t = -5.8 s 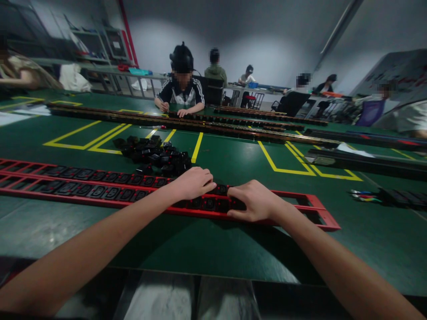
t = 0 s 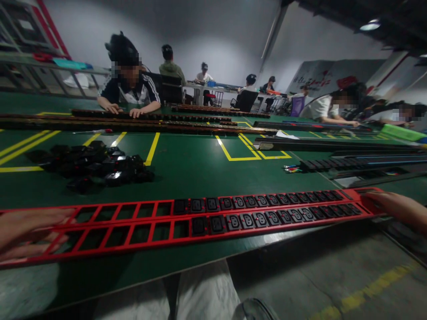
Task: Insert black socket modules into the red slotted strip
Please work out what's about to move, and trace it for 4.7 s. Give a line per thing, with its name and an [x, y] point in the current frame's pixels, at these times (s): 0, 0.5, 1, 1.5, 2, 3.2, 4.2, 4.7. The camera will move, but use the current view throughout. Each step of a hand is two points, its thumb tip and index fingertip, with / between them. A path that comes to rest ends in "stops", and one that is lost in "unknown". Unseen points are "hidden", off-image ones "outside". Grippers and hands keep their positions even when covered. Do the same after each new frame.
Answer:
red slotted strip: hidden [192, 217] [178, 215] [157, 212] [164, 217] stops
black socket module: hidden hidden hidden hidden hidden [54, 168] [189, 219] [106, 179]

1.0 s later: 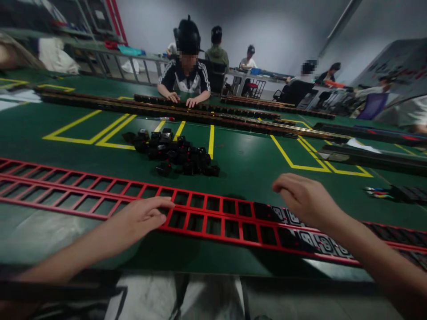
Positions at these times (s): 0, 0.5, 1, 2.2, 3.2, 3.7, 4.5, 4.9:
black socket module: hidden hidden hidden [199, 169] [296, 239] [205, 176] [247, 157] [247, 157]
right hand: [285, 189]/[278, 195] [281, 200]/[274, 207] unknown

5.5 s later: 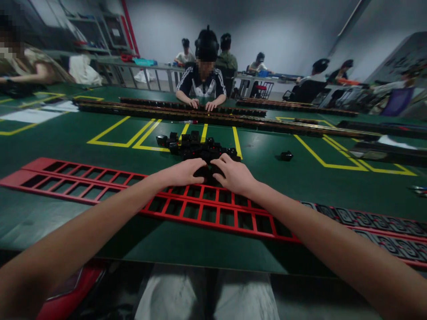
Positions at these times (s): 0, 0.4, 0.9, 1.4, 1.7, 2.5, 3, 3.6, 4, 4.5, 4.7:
black socket module: [202, 172] [201, 174] [201, 173] [201, 172] [201, 171] [205, 184] [206, 187] [206, 191] stops
left hand: [204, 179]/[206, 172] [206, 180]/[209, 171] [201, 178]/[210, 170] [203, 178]/[208, 171] [202, 177]/[209, 166] [208, 194]/[217, 183] [208, 196]/[217, 187] [208, 200]/[220, 191] [209, 199]/[223, 189] [210, 195]/[217, 189] [210, 192]/[214, 189]
right hand: [215, 175]/[211, 162] [217, 173]/[209, 169] [212, 178]/[210, 171] [214, 177]/[211, 172] [213, 179]/[211, 171] [215, 178]/[215, 173] stops

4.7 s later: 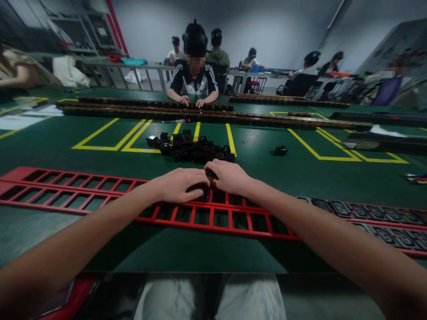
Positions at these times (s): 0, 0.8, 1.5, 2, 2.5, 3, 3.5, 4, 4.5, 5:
left hand: [203, 192]/[207, 189] [205, 192]/[202, 191] [196, 178]/[197, 173] [199, 180]/[205, 165] [199, 180]/[209, 166] [198, 180]/[208, 169] [193, 189]/[206, 178] [194, 185]/[195, 189] [190, 192]/[196, 186] [190, 199]/[199, 184]
right hand: [210, 178]/[207, 172] [209, 178]/[207, 171] [211, 165]/[206, 159] [211, 161]/[206, 157] [210, 163]/[204, 160] [212, 163]/[204, 159] [210, 169]/[201, 163] [208, 172]/[200, 166] [207, 174]/[199, 171] [207, 175]/[200, 174]

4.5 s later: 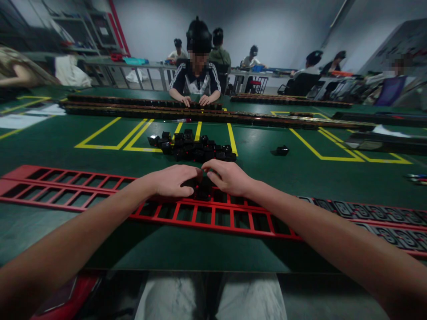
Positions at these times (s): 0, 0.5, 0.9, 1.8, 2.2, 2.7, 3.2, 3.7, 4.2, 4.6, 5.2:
left hand: [192, 191]/[198, 185] [192, 198]/[200, 183] [193, 200]/[198, 186] [196, 191]/[196, 185] [198, 189]/[195, 186] stops

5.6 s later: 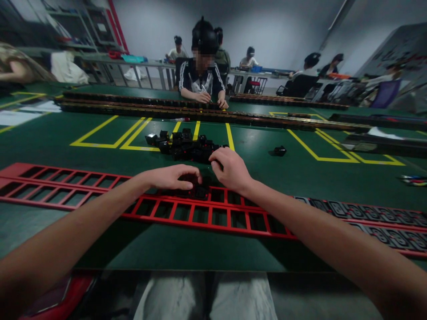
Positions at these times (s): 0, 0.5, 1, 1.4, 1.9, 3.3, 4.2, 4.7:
black socket module: hidden hidden hidden [212, 164] [211, 167] [232, 178] [231, 172] [233, 174]
left hand: [197, 189]/[199, 185] [195, 191]/[196, 186] [198, 187]/[194, 186] [199, 186]/[189, 186] [199, 185]/[190, 185] [197, 185]/[193, 186] stops
right hand: [213, 162]/[209, 164] [220, 159]/[215, 159] [222, 165]/[219, 157] [212, 167]/[208, 164] [209, 169]/[206, 167] [231, 186]/[222, 180] [232, 176]/[225, 170] [232, 169]/[225, 167]

